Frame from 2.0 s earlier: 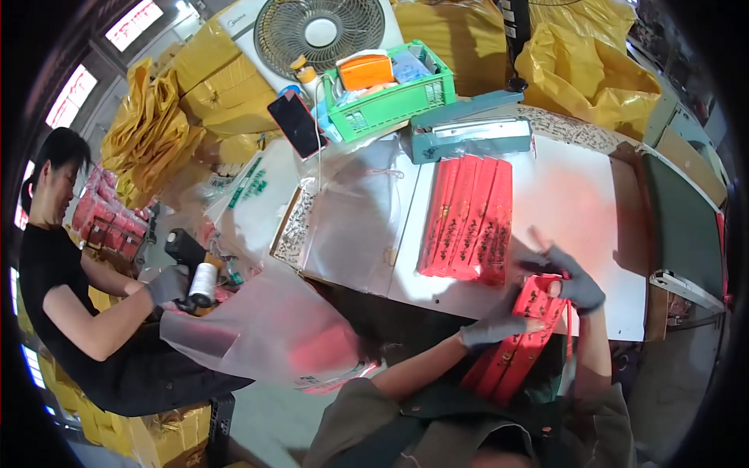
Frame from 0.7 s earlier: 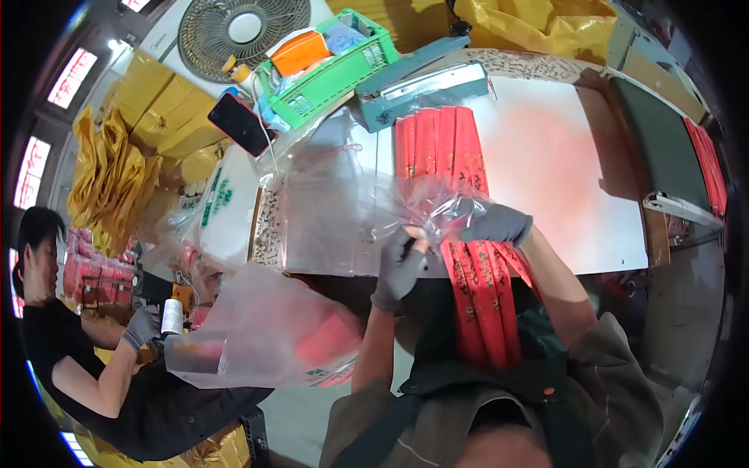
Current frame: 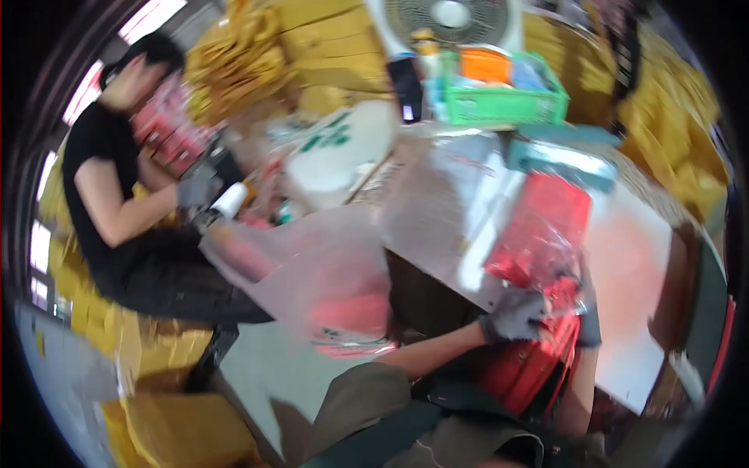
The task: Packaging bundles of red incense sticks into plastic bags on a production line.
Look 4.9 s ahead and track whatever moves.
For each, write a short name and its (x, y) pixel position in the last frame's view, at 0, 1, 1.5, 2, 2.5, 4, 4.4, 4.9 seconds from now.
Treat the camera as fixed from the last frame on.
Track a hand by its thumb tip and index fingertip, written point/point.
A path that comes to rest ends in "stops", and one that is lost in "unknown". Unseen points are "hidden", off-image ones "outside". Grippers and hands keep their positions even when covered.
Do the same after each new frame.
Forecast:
bagged pack of red incense sticks: (543, 222) (543, 222) (543, 222) (543, 222) (543, 222) (482, 323) (513, 271) (270, 190)
bundle of red incense packets: (538, 345) (639, 320) (662, 341) (582, 271) (573, 209) (494, 306) (515, 259) (222, 189)
small clear plastic bag: (548, 267) (636, 315) (663, 337) (589, 252) (574, 205) (494, 299) (514, 249) (221, 185)
large translucent plastic sack: (314, 275) (314, 275) (314, 275) (314, 275) (314, 275) (314, 275) (317, 281) (329, 303)
teal heat sealer: (564, 158) (564, 158) (564, 158) (549, 135) (558, 162) (561, 153) stops
left hand: (547, 340)/(542, 314) (621, 295)/(613, 288) (650, 300)/(658, 291) (573, 241)/(582, 210) (561, 176)/(564, 173) (437, 255)/(420, 237) (232, 274)/(222, 257) (238, 291)/(229, 262)
right hand: (574, 286)/(574, 255) (657, 355)/(665, 332) (649, 356)/(678, 316) (604, 154)/(616, 139) (601, 126)/(608, 130) (547, 294)/(519, 282) (567, 242)/(542, 230) (244, 178)/(236, 153)

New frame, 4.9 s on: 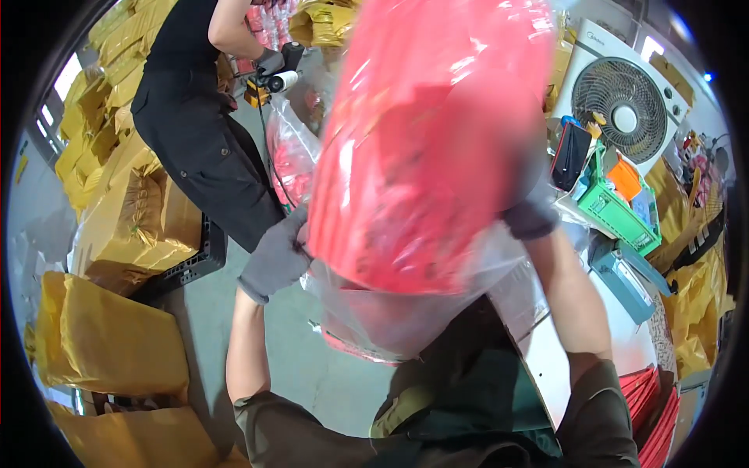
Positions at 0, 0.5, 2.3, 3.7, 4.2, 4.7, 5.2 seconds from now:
bundle of red incense packets: (427, 135) (373, 288) hidden hidden hidden hidden hidden
small clear plastic bag: (429, 129) (374, 286) hidden hidden hidden hidden hidden
bundle of red incense packets: (647, 412) (647, 412) (641, 399) (564, 423) (646, 388) (640, 403) (572, 437)
large translucent plastic sack: (398, 307) (381, 264) (399, 287) stops
left hand: (308, 247)/(314, 206) (301, 264)/(300, 207) (622, 361)/(630, 339) (566, 433)/(577, 407) (616, 422)/(635, 371) (624, 423)/(641, 379) (552, 442)/(551, 429)
right hand: (481, 151)/(479, 114) (382, 297)/(373, 301) unknown

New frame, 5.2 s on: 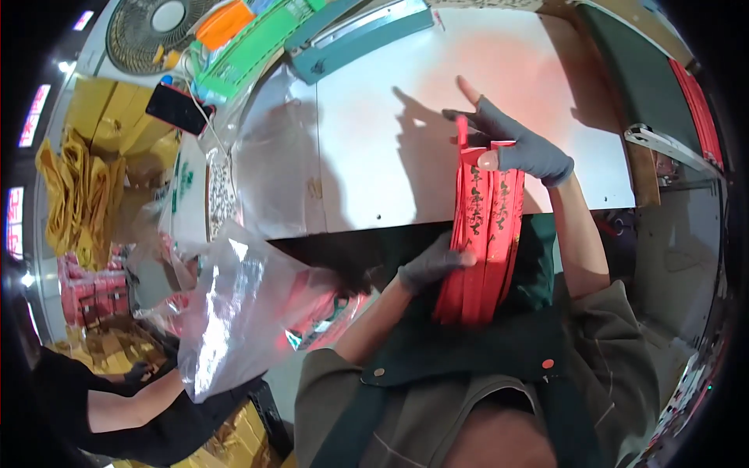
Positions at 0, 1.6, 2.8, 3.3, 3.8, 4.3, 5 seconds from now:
bundle of red incense packets: (483, 234) (461, 238) (437, 55) (423, 215) (406, 128) (386, 78) (385, 99)
small clear plastic bag: hidden (373, 151) (428, 78) (434, 197) (401, 109) (384, 75) (380, 91)
teal heat sealer: (357, 33) (357, 33) (357, 33) (357, 33) (343, 26) (352, 32) (343, 22)
left hand: (472, 258)/(481, 221) (324, 155)/(334, 154) (254, 2)/outside (431, 140)/(403, 101) (396, 102)/(392, 86) (356, 51)/(356, 43) (349, 93)/(360, 93)
right hand: (479, 158)/(453, 91) (434, 161)/(431, 159) (609, 39)/outside (507, 111)/(488, 68) outside outside outside

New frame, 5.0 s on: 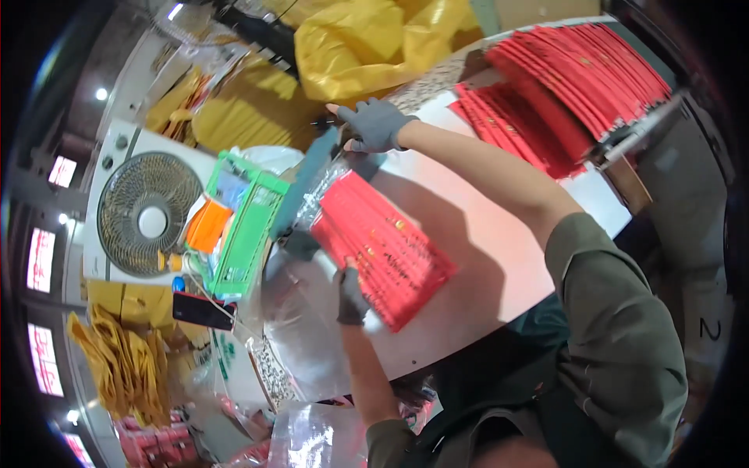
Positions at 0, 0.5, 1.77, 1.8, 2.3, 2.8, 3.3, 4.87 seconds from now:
bundle of red incense packets: (380, 249) (380, 278) stops
small clear plastic bag: (373, 242) (378, 272) stops
bundle of red incense packets: (562, 94) (559, 102) (493, 171) (489, 175) (507, 310) (521, 266) (504, 355) (482, 359)
left hand: (348, 259)/(357, 251) (450, 205)/(432, 182) (473, 158)/(424, 146) (473, 158)/(425, 149) (508, 316)/(498, 290) (539, 336)/(455, 246) (513, 334)/(463, 269) (352, 322)/(354, 321)
right hand: (352, 139)/(354, 112) (579, 43)/(597, 36) (510, 105)/(518, 91) (506, 112)/(515, 94) (541, 308)/(524, 267) (533, 289)/(526, 211) (519, 323)/(473, 272) (448, 314)/(443, 306)

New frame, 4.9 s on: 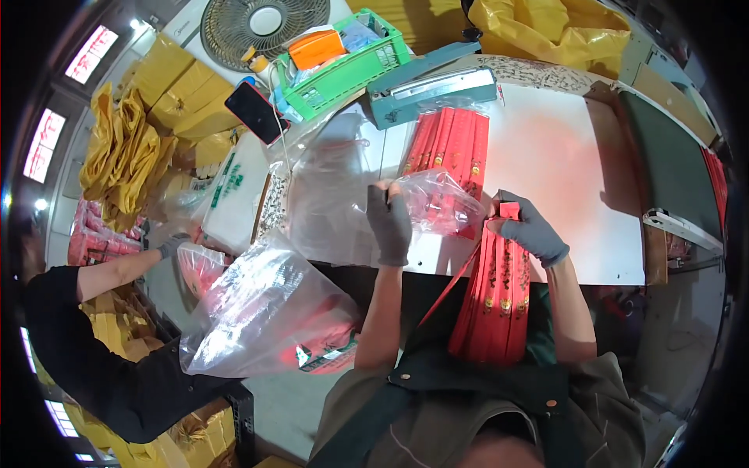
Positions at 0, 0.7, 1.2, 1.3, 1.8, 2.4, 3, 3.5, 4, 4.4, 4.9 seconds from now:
bundle of red incense packets: (449, 158) (449, 158) (449, 158) (449, 158) (449, 158) (449, 158) (449, 158) (408, 242) (184, 254) (269, 359) hidden
small clear plastic bag: (451, 152) (451, 152) (451, 152) (451, 152) (451, 152) (451, 152) (451, 152) (404, 236) (180, 251) (266, 361) hidden
bundle of red incense packets: (494, 287) (501, 269) (555, 156) (548, 173) (501, 173) (461, 141) (459, 162) (421, 212) (183, 227) (285, 340) hidden
small clear plastic bag: (438, 201) (502, 243) (555, 156) (554, 163) (494, 156) (460, 137) (457, 154) (419, 202) (179, 223) (285, 340) hidden
large translucent plastic sack: (269, 314) (269, 314) (269, 314) (269, 314) (269, 314) (269, 314) (269, 314) (269, 314) (281, 330) (260, 344) (286, 333)
left hand: (398, 190)/(399, 191) (475, 309)/(468, 308) (503, 96)/(498, 91) (512, 97)/(506, 93) (511, 192)/(497, 122) (439, 116)/(431, 107) (439, 130)/(418, 128) (388, 179)/(398, 180) (216, 366)/(208, 356) (203, 368)/(193, 354) (227, 382)/(214, 365)
right hand: (491, 226)/(489, 219) (513, 311)/(511, 289) (641, 144)/(641, 135) (639, 149)/(643, 140) (501, 118)/(503, 90) (468, 53)/(479, 53) (488, 106)/(495, 72) (465, 191)/(444, 190) (194, 195)/(186, 181) (296, 329)/(288, 318) (294, 355)/(300, 357)

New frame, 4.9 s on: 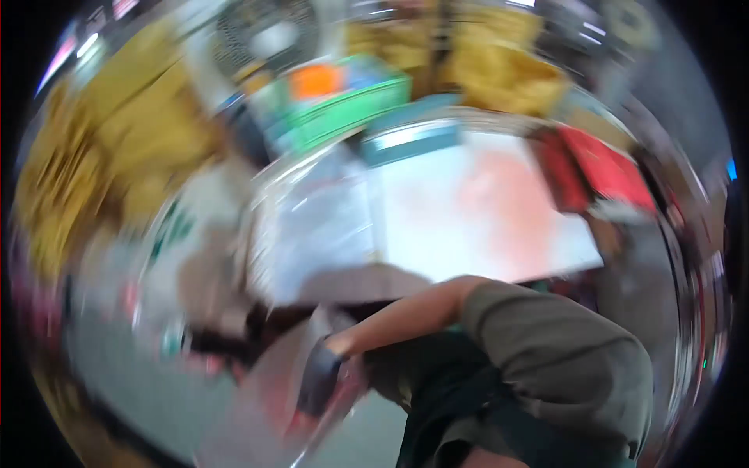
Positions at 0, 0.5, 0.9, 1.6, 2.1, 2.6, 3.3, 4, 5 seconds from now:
bundle of red incense packets: (594, 170) (594, 170) (594, 170) (572, 185) (555, 187) (547, 229) (578, 207) (514, 296) (497, 306)
large translucent plastic sack: (287, 404) hidden hidden hidden hidden hidden (259, 406) stops
left hand: outside/(209, 461) (209, 406)/(203, 390) (236, 381)/(229, 348) (495, 180)/(486, 157) (500, 173)/(480, 150) (504, 224)/(496, 223) (573, 227)/(532, 190) (381, 249)/(368, 233) (431, 250)/(432, 250)
right hand: (321, 426)/(319, 427) (284, 446)/(261, 442) (401, 251)/(391, 245) (623, 186)/(627, 192) (537, 162)/(547, 164) (541, 222)/(523, 209) (592, 237)/(593, 167) (482, 247)/(476, 253) (463, 249)/(454, 242)

